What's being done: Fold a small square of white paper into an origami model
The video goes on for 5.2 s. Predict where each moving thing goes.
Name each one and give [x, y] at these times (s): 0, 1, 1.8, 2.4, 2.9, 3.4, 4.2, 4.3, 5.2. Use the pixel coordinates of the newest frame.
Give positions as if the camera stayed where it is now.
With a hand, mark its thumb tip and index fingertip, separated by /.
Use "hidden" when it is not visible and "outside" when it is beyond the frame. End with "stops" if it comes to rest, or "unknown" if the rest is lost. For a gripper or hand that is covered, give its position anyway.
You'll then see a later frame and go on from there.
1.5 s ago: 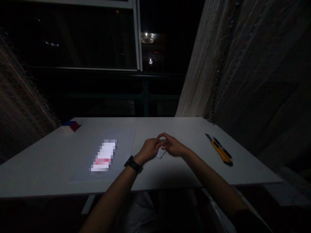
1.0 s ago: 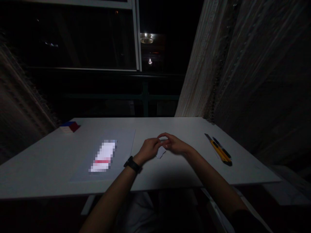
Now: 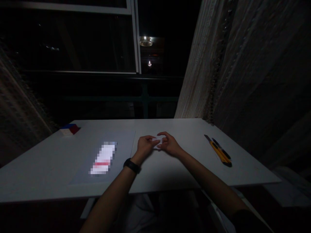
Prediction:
left hand: [160, 141]/[157, 140] [159, 140]/[156, 140] [158, 138]/[157, 140] [158, 138]/[156, 138] [160, 142]/[158, 142] [161, 142]/[157, 132] [154, 138]/[153, 132] [154, 137]/[154, 132] [157, 137]/[155, 134]
right hand: [158, 148]/[158, 136] [160, 142]/[161, 137] [159, 142]/[162, 134] [158, 144]/[161, 133] [161, 141]/[160, 139] [161, 139]/[161, 136] [163, 137]/[163, 133] [163, 137]/[162, 134] [162, 140]/[160, 134]

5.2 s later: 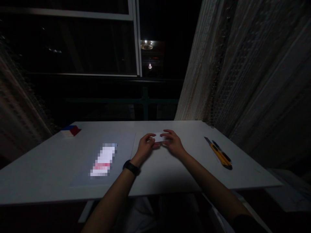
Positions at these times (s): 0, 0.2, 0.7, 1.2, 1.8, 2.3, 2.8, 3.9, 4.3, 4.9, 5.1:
left hand: [157, 140]/[156, 136] [157, 141]/[154, 133] [159, 142]/[158, 141] [158, 141]/[157, 140] [159, 143]/[159, 141] [157, 140]/[156, 141] [159, 143]/[156, 140] [161, 143]/[158, 141] [161, 144]/[159, 141] [161, 143]/[159, 138] [164, 149]/[160, 139]
right hand: [162, 142]/[161, 137] [163, 144]/[161, 137] [162, 145]/[160, 142] [162, 146]/[161, 140] [163, 145]/[162, 141] [163, 146]/[162, 142] [162, 147]/[162, 143] [162, 147]/[161, 144] [163, 147]/[162, 145] [162, 146]/[164, 144] [163, 144]/[164, 142]

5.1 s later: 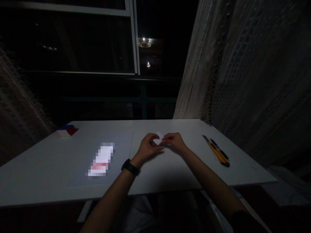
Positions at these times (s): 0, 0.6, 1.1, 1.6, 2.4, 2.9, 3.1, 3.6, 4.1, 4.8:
small folded white paper: [158, 139] [156, 137] [156, 137] [157, 138] [157, 139] [157, 140] [157, 141] [156, 143] [156, 143] [158, 147]
left hand: [163, 147]/[159, 138] [159, 141]/[156, 142] [159, 141]/[156, 141] [158, 141]/[155, 134] [160, 143]/[156, 138] [162, 146]/[158, 139] [162, 147]/[158, 142] [162, 149]/[158, 145] [162, 149]/[159, 142] [164, 153]/[161, 145]

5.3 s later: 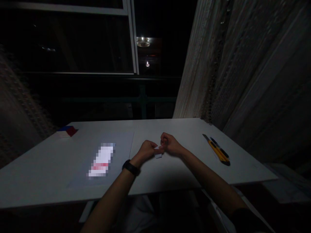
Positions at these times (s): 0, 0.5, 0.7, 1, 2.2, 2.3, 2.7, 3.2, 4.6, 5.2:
small folded white paper: [158, 151] [157, 147] [158, 141] [157, 140] [158, 151] [159, 153] [159, 156] [159, 153] [157, 150] [155, 142]
left hand: [164, 152]/[158, 153] [163, 149]/[159, 145] [160, 143]/[156, 143] [159, 142]/[156, 142] [158, 147]/[160, 145] [158, 144]/[158, 146] [161, 146]/[159, 151] [160, 143]/[159, 148] [159, 142]/[156, 148] [153, 135]/[152, 141]
right hand: [160, 148]/[163, 142] [160, 146]/[162, 142] [159, 142]/[160, 137] [160, 141]/[158, 137] [159, 146]/[162, 140] [159, 147]/[162, 141] [158, 152]/[160, 143] [159, 151]/[159, 141] [159, 154]/[156, 142] [158, 147]/[158, 142]

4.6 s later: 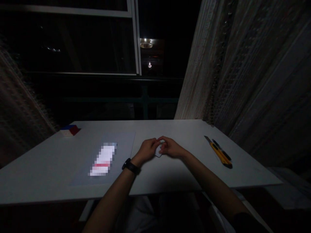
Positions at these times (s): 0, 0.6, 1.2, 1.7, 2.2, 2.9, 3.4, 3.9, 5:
small folded white paper: [158, 151] [156, 143] [157, 144] [157, 144] [157, 143] [157, 143] [157, 143] [158, 146] hidden
left hand: [160, 142]/[158, 148] [154, 136]/[153, 142] [158, 140]/[155, 141] [158, 141]/[155, 142] [157, 140]/[154, 141] [158, 140]/[155, 141] [158, 140]/[155, 141] [159, 142]/[158, 143] [161, 149]/[161, 149]
right hand: [160, 154]/[157, 143] [159, 148]/[159, 143] [159, 145]/[160, 144] [159, 144]/[161, 144] [159, 144]/[161, 143] [159, 143]/[161, 143] [159, 144]/[161, 142] [160, 146]/[161, 140] [167, 148]/[162, 144]

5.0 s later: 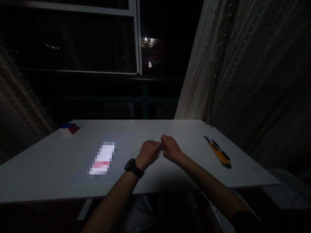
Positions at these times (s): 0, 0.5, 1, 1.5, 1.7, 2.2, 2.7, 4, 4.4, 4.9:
small folded white paper: hidden [160, 148] [157, 144] [160, 146] [161, 147] [162, 147] [160, 140] [160, 139] [160, 140] [160, 136]
left hand: [160, 148]/[161, 148] [161, 146]/[161, 148] [158, 138]/[155, 141] [159, 140]/[157, 145] [160, 142]/[158, 148] [161, 143]/[160, 147] [158, 138]/[158, 144] [157, 138]/[157, 143] [158, 140]/[158, 144] [159, 138]/[160, 145]
right hand: [166, 147]/[161, 144] [163, 149]/[160, 143] [160, 144]/[161, 144] [161, 141]/[162, 144] [161, 141]/[163, 143] [161, 142]/[163, 145] [163, 142]/[161, 133] [160, 145]/[158, 142] [161, 145]/[160, 143] [161, 138]/[161, 138]

